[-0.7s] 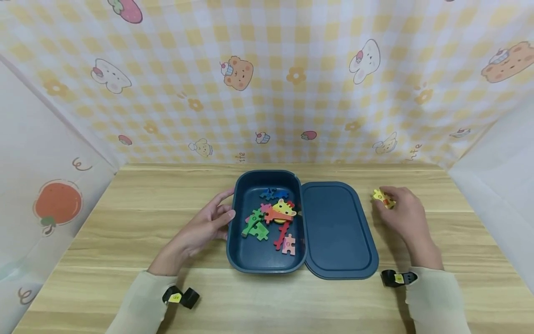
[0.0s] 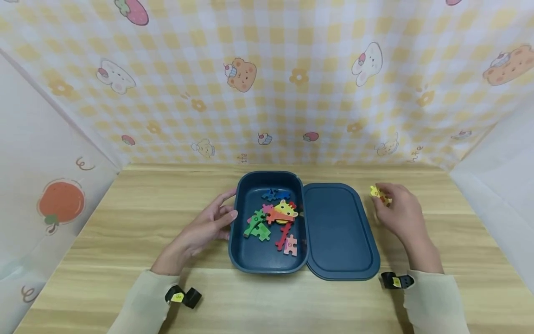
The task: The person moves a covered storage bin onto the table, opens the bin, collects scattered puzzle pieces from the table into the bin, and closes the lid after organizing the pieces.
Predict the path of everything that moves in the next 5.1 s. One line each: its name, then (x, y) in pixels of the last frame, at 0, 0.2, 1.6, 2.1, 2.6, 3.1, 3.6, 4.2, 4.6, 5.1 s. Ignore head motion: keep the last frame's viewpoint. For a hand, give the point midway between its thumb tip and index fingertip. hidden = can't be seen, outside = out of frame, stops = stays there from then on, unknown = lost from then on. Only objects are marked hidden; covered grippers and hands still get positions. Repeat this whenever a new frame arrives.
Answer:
yellow puzzle piece: (380, 194) (378, 194) (332, 187) (320, 187) (305, 193) (296, 197) (283, 203) (284, 198) stops
right hand: (374, 193) (373, 192) (323, 183) (311, 185) (297, 191) (287, 196) (277, 202) (318, 188) (353, 196) (360, 214)

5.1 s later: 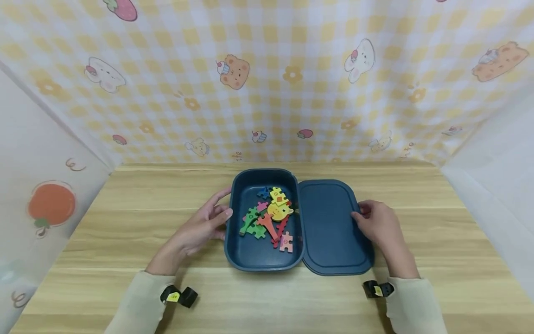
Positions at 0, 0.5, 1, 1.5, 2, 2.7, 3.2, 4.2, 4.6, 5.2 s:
dark blue bin lid: (335, 226) (344, 233) (346, 225) (349, 206) (306, 214) (275, 222) (266, 218) stops
left hand: (227, 199) (227, 199) (227, 200) (228, 199) (227, 199) (228, 199) (231, 200) (234, 202) (251, 206) (255, 208)
right hand: (354, 210) (363, 206) (366, 197) (376, 182) (332, 185) (302, 197) (296, 193) (283, 189) (274, 190) (275, 190)

